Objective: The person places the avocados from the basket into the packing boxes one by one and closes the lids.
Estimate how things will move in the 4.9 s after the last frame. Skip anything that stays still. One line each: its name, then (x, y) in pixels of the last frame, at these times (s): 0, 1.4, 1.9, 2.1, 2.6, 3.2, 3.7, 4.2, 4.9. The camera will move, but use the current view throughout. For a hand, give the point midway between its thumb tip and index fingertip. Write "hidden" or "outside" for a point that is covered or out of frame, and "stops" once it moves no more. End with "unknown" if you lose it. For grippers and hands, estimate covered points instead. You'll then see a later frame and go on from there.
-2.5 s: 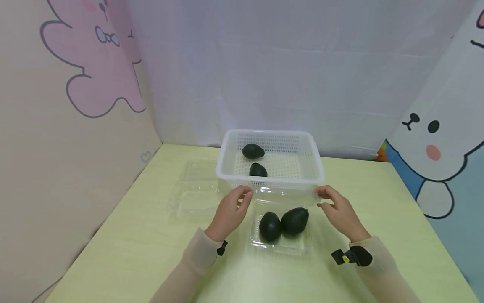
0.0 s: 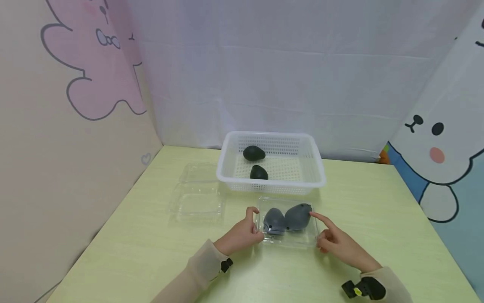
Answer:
left hand: (258, 224) (256, 232) (257, 232) (259, 232) (262, 233) (265, 231) (264, 226) (261, 223) (178, 179)
right hand: (312, 223) (312, 224) (313, 224) (315, 226) (319, 226) (327, 213) (323, 153) (315, 158) (315, 158)

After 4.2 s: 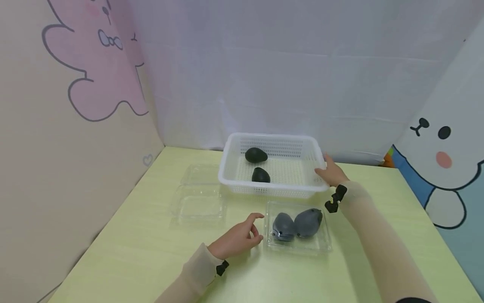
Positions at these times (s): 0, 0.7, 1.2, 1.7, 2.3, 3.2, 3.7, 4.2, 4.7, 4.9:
clear plastic clamshell box: (201, 195) (201, 195) (202, 194) (201, 197) (196, 212) (198, 217) (207, 223) stops
left hand: (263, 227) (179, 181) (175, 189) (175, 192) (167, 207) (167, 214) (165, 209) (182, 191) (225, 172) (236, 165)

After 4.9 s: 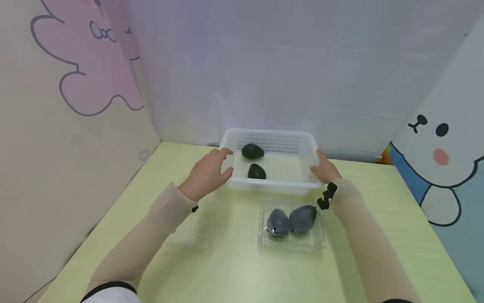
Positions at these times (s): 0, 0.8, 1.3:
left hand: (230, 161) (261, 149) (264, 155)

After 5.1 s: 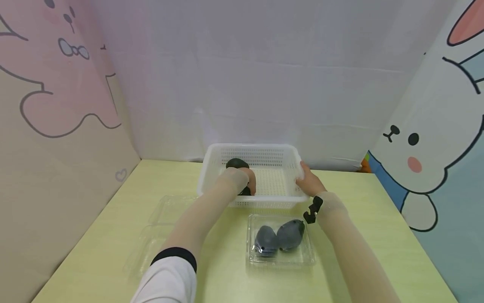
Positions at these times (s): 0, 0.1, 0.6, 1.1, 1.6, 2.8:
dark green avocado: hidden (245, 189) (247, 188) (247, 187) (249, 182) (251, 172)

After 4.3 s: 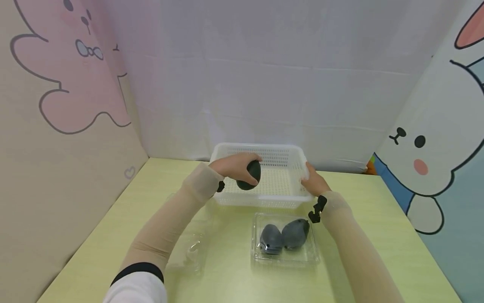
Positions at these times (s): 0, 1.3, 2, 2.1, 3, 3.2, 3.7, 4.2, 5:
dark green avocado: (250, 175) (239, 185) (223, 191) (220, 192) (203, 202) (199, 205) (192, 213) (192, 221) (189, 229)
left hand: (259, 172) (248, 181) (232, 186) (229, 187) (211, 196) (207, 200) (201, 208) (200, 216) (198, 226)

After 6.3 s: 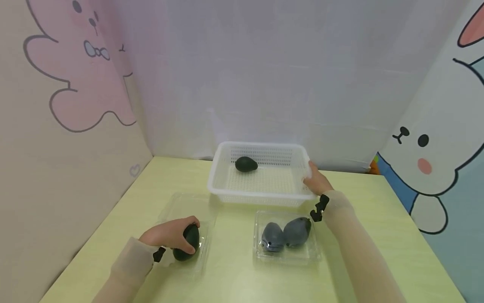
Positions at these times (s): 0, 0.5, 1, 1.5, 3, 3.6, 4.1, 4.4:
left hand: (196, 240) (197, 243) (196, 243) (195, 241) (212, 208) (222, 190) (231, 185) (236, 183)

